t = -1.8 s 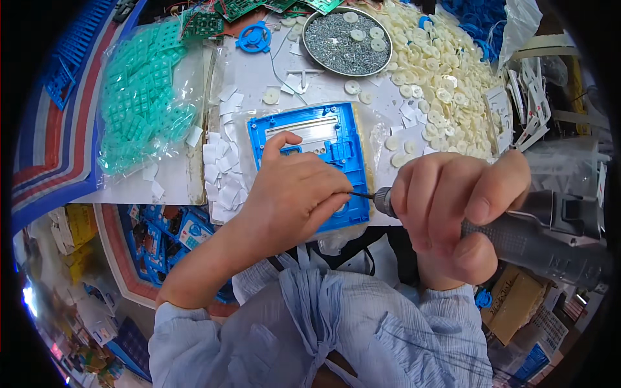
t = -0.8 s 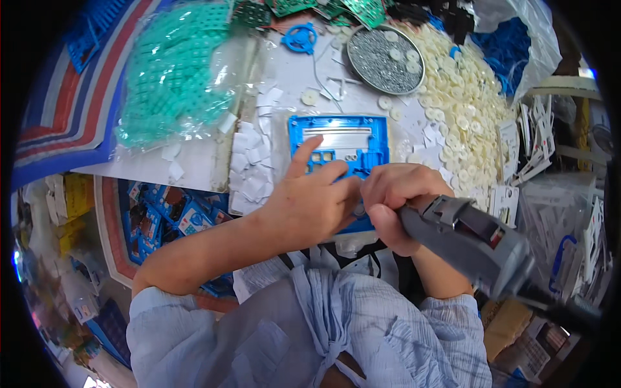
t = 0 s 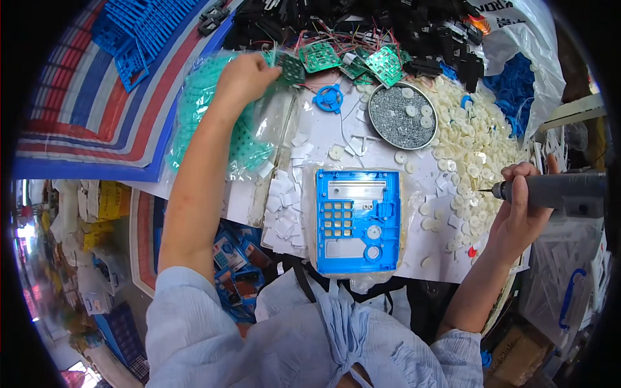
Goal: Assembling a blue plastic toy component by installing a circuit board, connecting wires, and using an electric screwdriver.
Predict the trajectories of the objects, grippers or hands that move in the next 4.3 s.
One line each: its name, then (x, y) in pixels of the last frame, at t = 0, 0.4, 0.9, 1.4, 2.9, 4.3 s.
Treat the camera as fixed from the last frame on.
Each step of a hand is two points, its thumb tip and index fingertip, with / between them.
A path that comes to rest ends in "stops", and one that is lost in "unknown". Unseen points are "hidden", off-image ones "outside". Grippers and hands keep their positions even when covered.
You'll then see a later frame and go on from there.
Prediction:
gray electric screwdriver: (555, 191) (559, 176) stops
brown and green circuit board with wires: (288, 68) (310, 63) (324, 136) (308, 135) (297, 172) (389, 302)
left hand: (278, 72)/(258, 77) (309, 71)/(304, 64) (321, 143)/(326, 124) (284, 137)/(304, 117) (271, 175)/(287, 150) (361, 306)/(367, 293)
right hand: (517, 177)/(547, 156) (407, 172)/(408, 123) (337, 121)/(323, 118) (380, 144)/(364, 148) (357, 210)/(362, 198) (411, 329)/(423, 280)

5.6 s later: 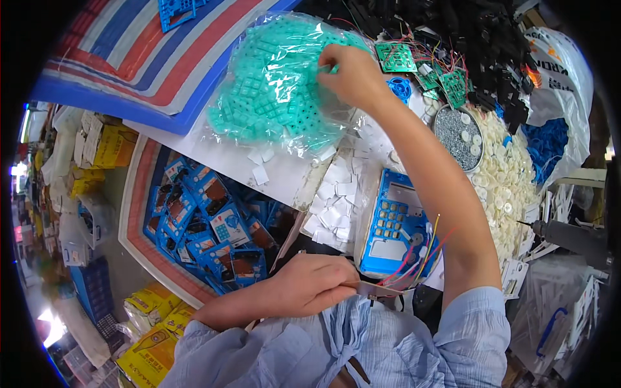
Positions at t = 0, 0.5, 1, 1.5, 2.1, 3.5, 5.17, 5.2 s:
brown and green circuit board with wires: (374, 289) (386, 337) (385, 328) (391, 323) (405, 289) (393, 220) (400, 218) (400, 218)
green rubber keypad: hidden (395, 205) (384, 221) (391, 217) (394, 221) hidden hidden hidden
left hand: (351, 296)/(351, 284) (367, 338)/(368, 326) (364, 331)/(367, 319) (370, 326)/(372, 314) (385, 307)/(387, 290) (352, 283)/(361, 253) (459, 141)/(453, 136) (463, 137)/(457, 134)
right hand: (321, 74)/(325, 62) (391, 224)/(397, 217) (385, 250)/(389, 212) (368, 279)/(382, 217) (415, 298)/(409, 265) (401, 212)/(398, 191) (514, 302)/(535, 269) (548, 297)/(568, 269)

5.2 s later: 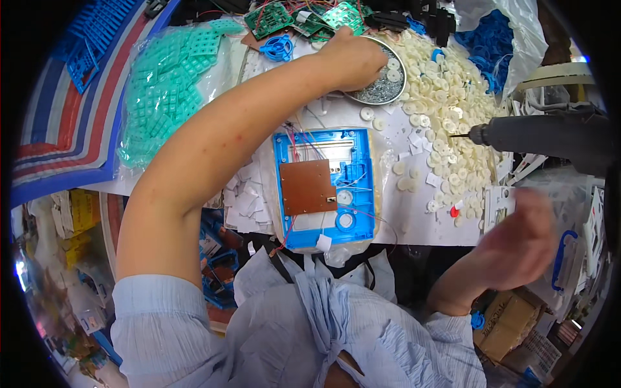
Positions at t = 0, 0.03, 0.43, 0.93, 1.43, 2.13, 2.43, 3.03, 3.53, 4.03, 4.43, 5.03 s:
gray electric screwdriver: (545, 136) (545, 136) (523, 97) (512, 204) (484, 277) (486, 285) (483, 288) (483, 301) (484, 304) (474, 301) (472, 310) (475, 307)
left hand: (379, 75)/(373, 73) (383, 70)/(377, 69) (367, 49)/(356, 47) (340, 206)/(331, 214) (302, 208)/(310, 236) (309, 199)/(301, 227) (310, 205)/(302, 237) (313, 206)/(307, 237) (317, 199)/(305, 231) stops
right hand: (488, 252)/(509, 200) (540, 237)/(561, 192) (508, 83)/(496, 42) (495, 234)/(510, 186) (454, 365)/(488, 298) (447, 356)/(475, 280) (445, 364)/(476, 285) (438, 380)/(466, 305) (439, 375)/(468, 306) (415, 374)/(445, 302) (409, 380)/(440, 311) (414, 374)/(449, 306)

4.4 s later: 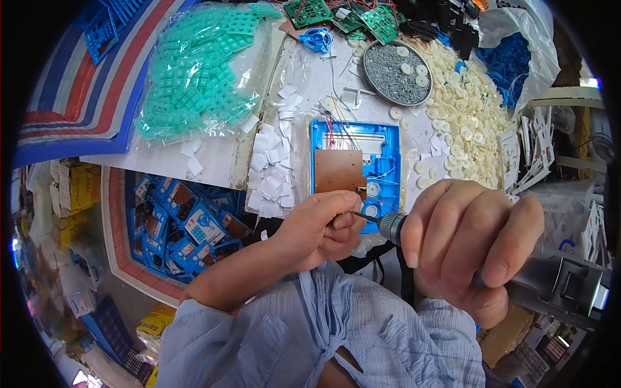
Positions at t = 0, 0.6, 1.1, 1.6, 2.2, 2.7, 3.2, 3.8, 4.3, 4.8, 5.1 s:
gray electric screwdriver: (519, 270) (520, 267) (510, 269) (513, 262) (489, 176) (476, 159) (484, 191) (487, 199) (474, 173) (461, 171) (448, 189)
left hand: (350, 194)/(332, 222) (349, 189)/(333, 219) (352, 194)/(334, 223) (351, 187)/(331, 217) (320, 187)/(306, 199) (333, 204)/(328, 199) (347, 193)/(343, 189) (346, 195)/(342, 192) (335, 197)/(335, 187) stops
right hand: (483, 333)/(499, 270) (487, 326)/(504, 266) (472, 329)/(489, 266) (481, 320)/(500, 253) (434, 169)/(438, 138) (403, 155)/(414, 128) (468, 206)/(465, 166) (467, 227)/(468, 179) (393, 168)/(405, 143) (382, 168)/(398, 147) (343, 178)/(382, 162)

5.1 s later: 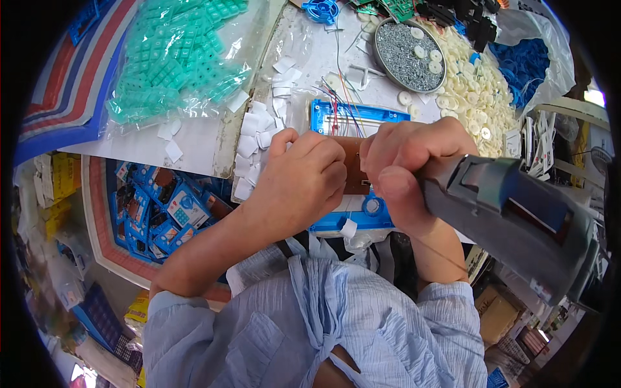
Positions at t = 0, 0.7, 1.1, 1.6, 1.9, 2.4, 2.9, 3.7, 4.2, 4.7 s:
gray electric screwdriver: (480, 206) (508, 240) (495, 230) (480, 239) (483, 237) (501, 262) (498, 249) (468, 278) (505, 267) (494, 169)
left hand: (337, 186)/(334, 179) (347, 201)/(353, 188) (318, 174)/(305, 159) (323, 193)/(322, 184) (322, 195)/(320, 187) (340, 205)/(331, 208) (318, 195)/(313, 197) (318, 193)/(316, 191) (332, 201)/(329, 196) (325, 214)/(318, 193)
right hand: (359, 179)/(405, 161) (460, 288)/(461, 215) (423, 254)/(433, 201) (379, 253)/(398, 206) (380, 250)/(400, 205) (443, 312)/(453, 248) (418, 277)/(436, 227) (343, 265)/(374, 234) (440, 336)/(444, 259) (368, 162)/(374, 130)

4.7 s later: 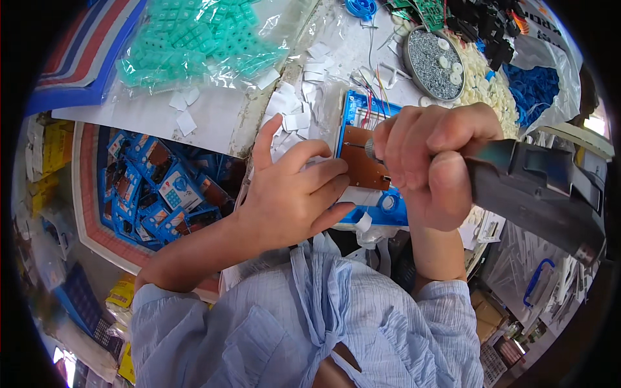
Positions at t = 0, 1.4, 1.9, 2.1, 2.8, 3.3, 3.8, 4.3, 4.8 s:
gray electric screwdriver: (509, 181) hidden (558, 206) stops
left hand: (341, 207)/(337, 185) (354, 190)/(357, 180) (353, 182)/(357, 176) (350, 175)/(357, 171) (353, 179)/(352, 175) (335, 179)/(347, 175) (349, 185)/(356, 181) stops
right hand: (442, 162)/(435, 133) (379, 180)/(375, 168) (379, 183)/(380, 176) stops

